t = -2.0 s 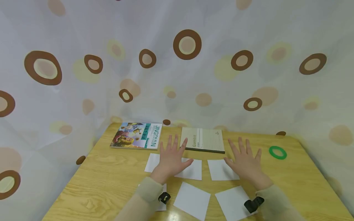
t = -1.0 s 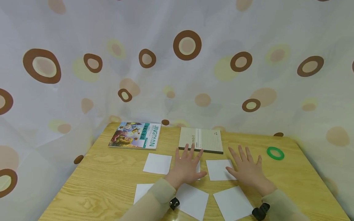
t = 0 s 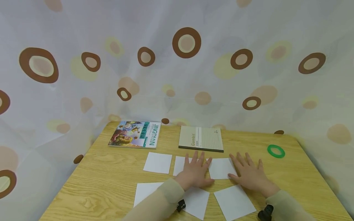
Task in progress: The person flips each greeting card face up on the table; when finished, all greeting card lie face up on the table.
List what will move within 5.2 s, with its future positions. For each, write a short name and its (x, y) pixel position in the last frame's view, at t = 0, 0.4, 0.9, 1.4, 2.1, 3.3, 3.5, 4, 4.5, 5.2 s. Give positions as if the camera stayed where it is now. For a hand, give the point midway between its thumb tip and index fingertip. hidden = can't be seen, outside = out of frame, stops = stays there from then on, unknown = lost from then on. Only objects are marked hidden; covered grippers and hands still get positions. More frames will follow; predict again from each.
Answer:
white greeting card with red blossom print: (222, 169) (222, 169) (222, 169) (222, 169) (222, 169) (222, 164) (223, 163) (226, 160) (227, 156) (229, 154)
left hand: (216, 166) (218, 169) (217, 170) (217, 170) (218, 170) (220, 166) (220, 164) (221, 158) (220, 156) (220, 155)

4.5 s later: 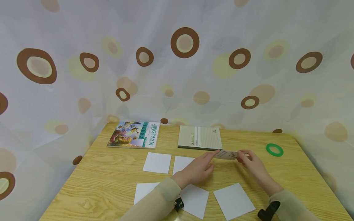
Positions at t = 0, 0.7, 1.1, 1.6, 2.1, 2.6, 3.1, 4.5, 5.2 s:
white greeting card with red blossom print: (226, 155) (228, 153) (228, 153) (228, 154) (228, 157) (228, 159) (228, 160) stops
left hand: (220, 155) (219, 154) (218, 153) (218, 154) (217, 156) (218, 158) (218, 160) (221, 164) (221, 164)
right hand: (240, 150) (243, 148) (242, 149) (242, 151) (242, 154) (242, 157) (241, 159) (240, 162) (240, 163)

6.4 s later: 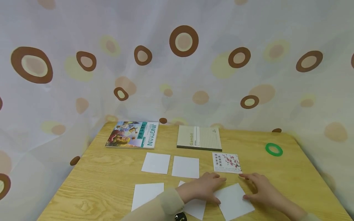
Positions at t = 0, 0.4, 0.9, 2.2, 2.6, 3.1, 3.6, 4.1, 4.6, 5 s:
white greeting card with red blossom print: (234, 201) (234, 202) (235, 202) (236, 202) (237, 201) (238, 199) (237, 195) (237, 191) (236, 188) (238, 185)
left hand: (226, 188) (226, 193) (226, 195) (231, 204) (232, 206) (235, 205) (233, 199) (232, 193) (230, 188) (231, 183)
right hand: (242, 183) (241, 192) (241, 194) (241, 197) (240, 196) (241, 194) (242, 190) (244, 187) (245, 184) (247, 178)

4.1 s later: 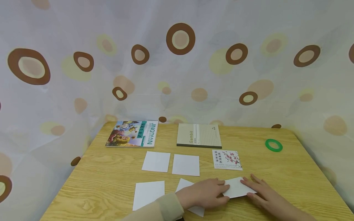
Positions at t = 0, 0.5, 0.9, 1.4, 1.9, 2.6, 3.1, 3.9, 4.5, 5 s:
white greeting card with red blossom print: (237, 188) (236, 185) (238, 181) (237, 177) (238, 174) (237, 172) (238, 176) (234, 180) stops
left hand: (232, 189) (230, 184) (231, 180) (230, 176) (231, 176) (227, 172) (225, 172) (222, 174) stops
right hand: (244, 184) (245, 180) (246, 174) (250, 168) (254, 166) (254, 168) (256, 170) (251, 172) (248, 174) (250, 176)

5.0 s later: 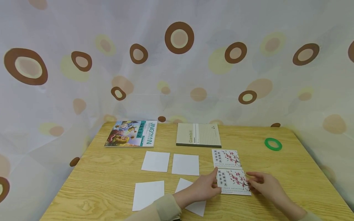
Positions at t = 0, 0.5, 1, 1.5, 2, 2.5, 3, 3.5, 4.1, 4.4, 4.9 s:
left hand: (222, 175) (222, 175) (221, 175) (206, 166) (187, 159) (179, 157) (178, 157) (177, 158) (178, 158) (179, 158) (181, 158)
right hand: (249, 175) (250, 175) (250, 176) (242, 168) (223, 161) (211, 159) (208, 159) (204, 159) (205, 159) (207, 158) (208, 156)

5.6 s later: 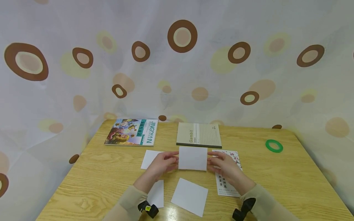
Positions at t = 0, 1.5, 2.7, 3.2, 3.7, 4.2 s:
left hand: (182, 154) (186, 157) (189, 156) stops

